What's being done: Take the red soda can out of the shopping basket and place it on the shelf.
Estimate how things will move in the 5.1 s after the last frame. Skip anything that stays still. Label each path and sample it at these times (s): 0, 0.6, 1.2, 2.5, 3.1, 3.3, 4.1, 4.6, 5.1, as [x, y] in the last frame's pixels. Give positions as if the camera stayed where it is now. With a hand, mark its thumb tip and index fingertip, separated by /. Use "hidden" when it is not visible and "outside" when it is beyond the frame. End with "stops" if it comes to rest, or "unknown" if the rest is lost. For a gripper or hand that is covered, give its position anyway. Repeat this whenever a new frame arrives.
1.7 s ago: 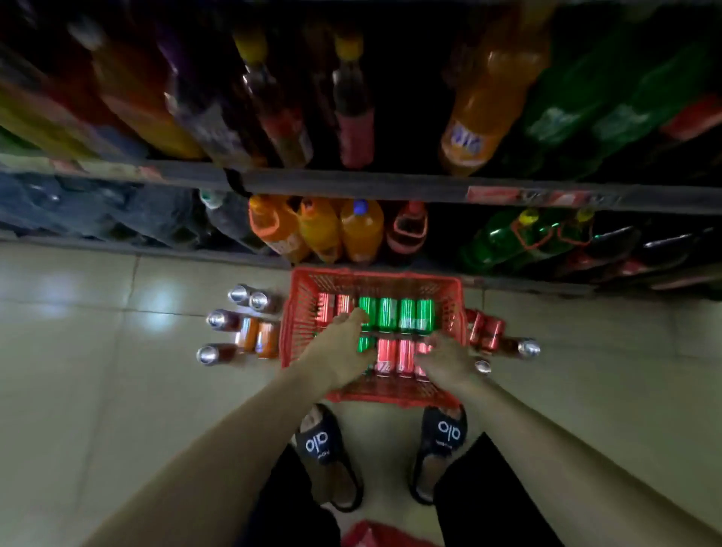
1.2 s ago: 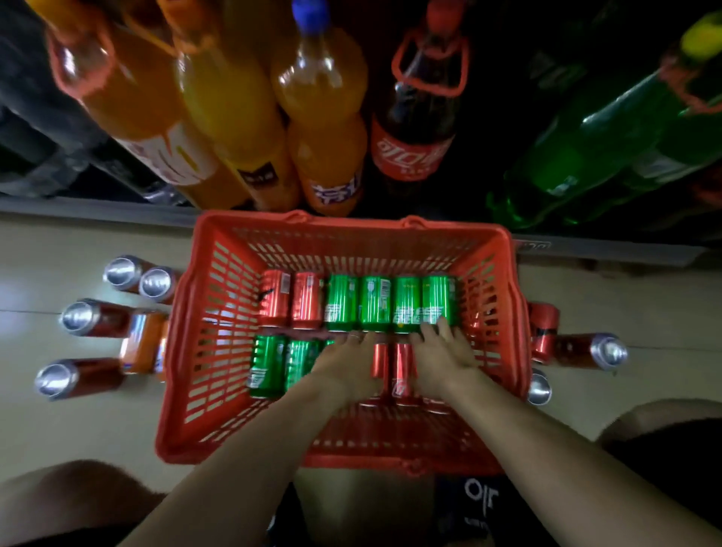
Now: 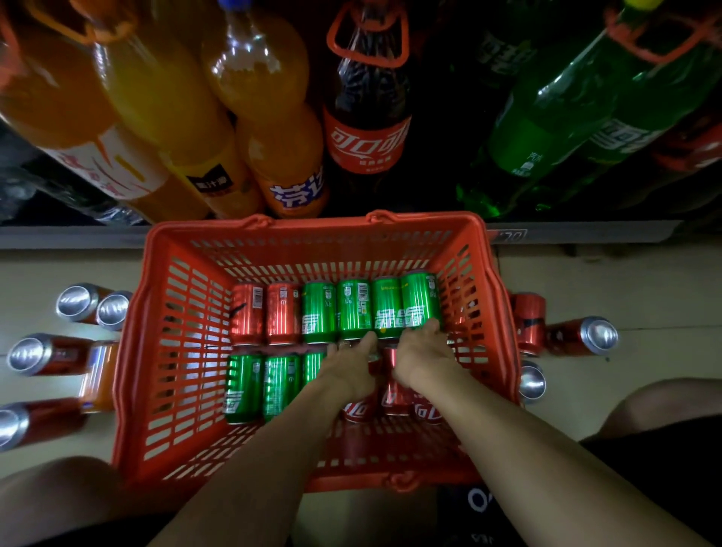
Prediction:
left hand: [379, 378]/[372, 347] [394, 400]/[386, 365] [389, 360]/[395, 371] unknown
right hand: [407, 373]/[416, 339] [396, 390]/[404, 372] [402, 370]/[393, 363] unknown

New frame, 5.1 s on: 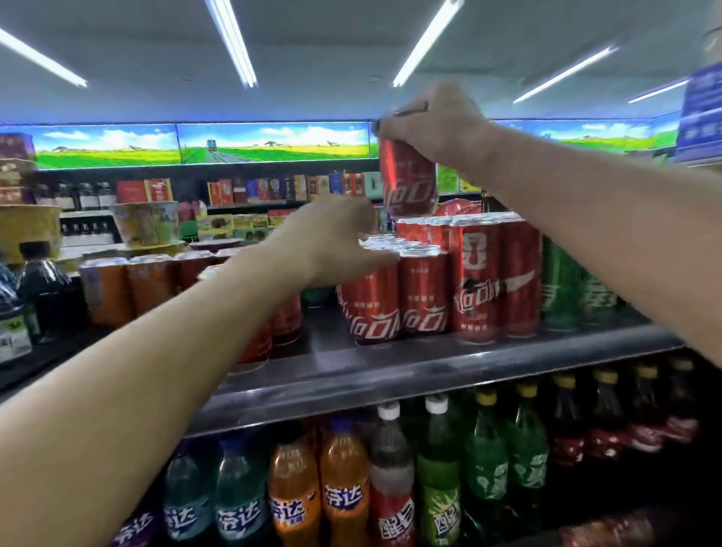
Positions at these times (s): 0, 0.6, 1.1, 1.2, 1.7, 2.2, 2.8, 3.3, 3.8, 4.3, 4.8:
red cola can: [285, 316] [285, 316] [285, 316] [285, 316] [285, 316] [285, 316] [290, 285] [348, 188] [356, 208] stops
red cola can: [408, 166] [403, 203] [403, 203] [403, 204] [406, 217] stops
left hand: [400, 253]/[372, 235] [391, 280]/[374, 265] [392, 279]/[375, 260] [387, 280]/[374, 258] [298, 253]/[266, 199] [279, 289]/[234, 242] [276, 275]/[233, 212] [379, 296]/[343, 254] [387, 310]/[349, 283] [397, 288]/[359, 240] [398, 287]/[348, 228]
right hand: [365, 123]/[392, 135] [380, 172]/[399, 175] [375, 179]/[397, 168] [374, 179]/[396, 164] [342, 162]/[359, 133] [274, 275]/[254, 251] [277, 263]/[273, 236] [333, 148]/[341, 135] [337, 172]/[347, 160] [342, 178]/[351, 157] [331, 185]/[344, 148]

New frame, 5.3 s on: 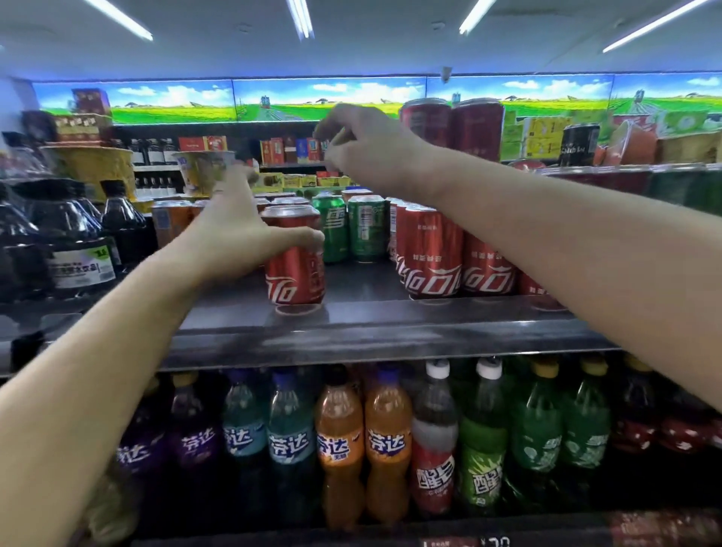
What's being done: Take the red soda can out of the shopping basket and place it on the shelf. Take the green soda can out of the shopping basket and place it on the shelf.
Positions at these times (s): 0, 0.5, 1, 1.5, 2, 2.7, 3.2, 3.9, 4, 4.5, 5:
red cola can: [293, 258] [302, 229] [434, 118] [437, 148] [438, 148] [437, 148] [443, 164] hidden hidden hidden hidden
left hand: [324, 241]/[266, 184] [326, 234]/[318, 219] [448, 232]/[398, 207] [455, 228]/[411, 210] [448, 226]/[413, 200] [445, 232]/[410, 201] [412, 263]/[380, 233] outside outside outside outside
right hand: [333, 156]/[317, 145] [284, 194]/[300, 183] [413, 37]/[433, 61] [405, 92]/[430, 96] [411, 97]/[443, 90] [410, 107]/[457, 54] [424, 116]/[458, 77] outside outside outside outside

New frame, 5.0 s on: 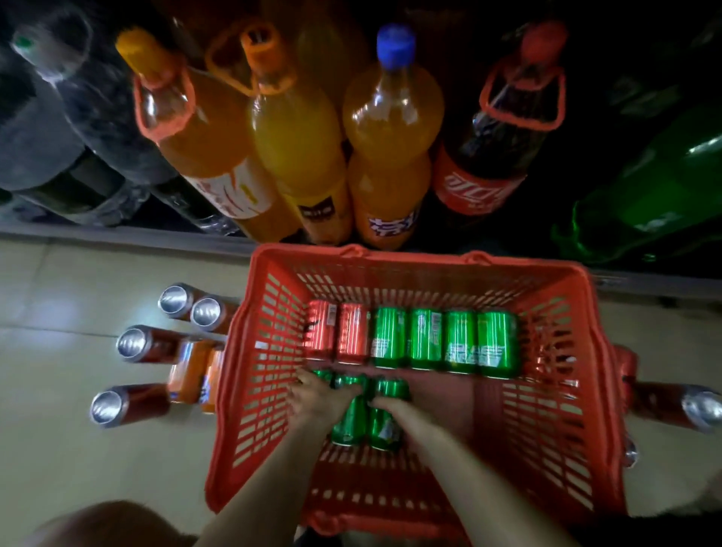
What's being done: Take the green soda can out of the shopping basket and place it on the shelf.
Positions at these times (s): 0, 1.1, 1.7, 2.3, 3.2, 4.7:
bunch of three green soda cans: [353, 411] [381, 426] [382, 454] hidden hidden hidden
left hand: [362, 383]/[291, 368] [391, 389]/[378, 385] [380, 400]/[359, 320] unknown
right hand: [361, 401]/[368, 411] [388, 415]/[378, 408] [401, 442]/[379, 369] unknown

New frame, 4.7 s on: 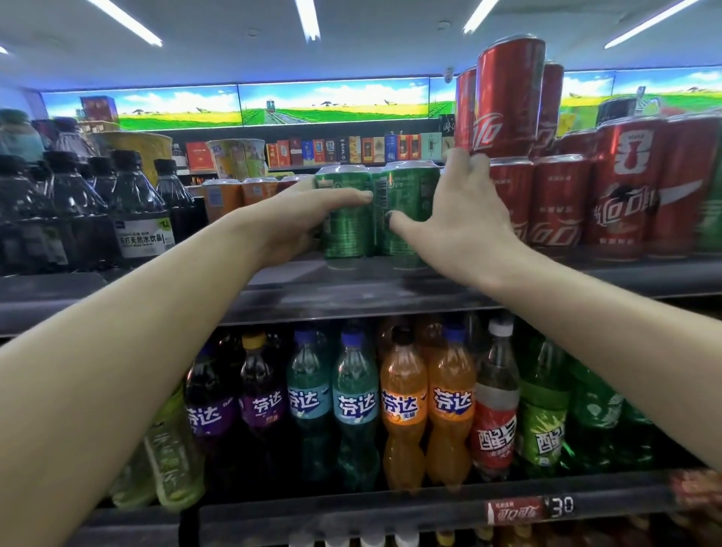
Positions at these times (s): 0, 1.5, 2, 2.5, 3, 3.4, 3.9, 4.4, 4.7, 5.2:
bunch of three green soda cans: [378, 211] [393, 210] [391, 210] [397, 209] [402, 201] [405, 204] [390, 213] hidden hidden hidden
left hand: [389, 193]/[355, 183] [414, 193]/[363, 185] [407, 185]/[371, 197] [380, 206]/[369, 213] [372, 209]/[384, 213] [375, 203]/[387, 215] [360, 189]/[371, 196] [348, 546]/[357, 545] outside outside
right hand: [393, 213]/[442, 162] [408, 228]/[407, 233] [404, 228]/[398, 218] [421, 235]/[409, 220] [389, 219]/[391, 234] [394, 207]/[407, 229] [393, 188]/[385, 197] [374, 539]/[359, 539] outside outside

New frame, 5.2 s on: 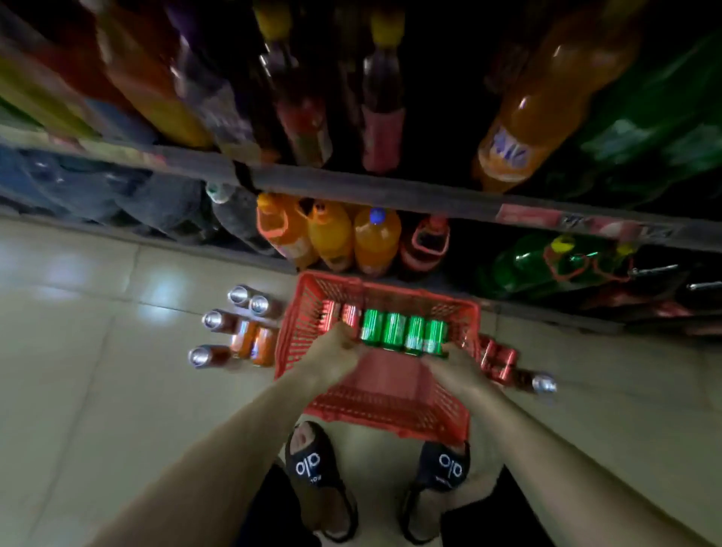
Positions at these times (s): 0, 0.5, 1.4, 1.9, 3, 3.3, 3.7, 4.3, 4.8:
green soda can: [415, 335] [415, 335] [415, 335] [415, 335] [416, 331] [408, 336] [410, 333] [400, 328] [396, 331]
green soda can: [435, 337] [435, 337] [434, 337] [434, 340] [437, 344] [423, 336] [428, 337] [420, 335] [419, 338]
left hand: [369, 347]/[361, 346] [404, 338]/[388, 321] [404, 342]/[385, 328] [408, 346]/[388, 329] [426, 360]/[439, 323] [404, 356]/[412, 310] [413, 339]/[386, 318] [401, 311]/[382, 319] [409, 326]/[396, 324]
right hand: [422, 355]/[431, 357] [421, 336]/[445, 332] [414, 335]/[447, 339] [414, 333]/[445, 336] [441, 350]/[437, 348] [417, 331]/[425, 325] [423, 324]/[435, 326] [409, 327]/[406, 327] [412, 328]/[408, 329]

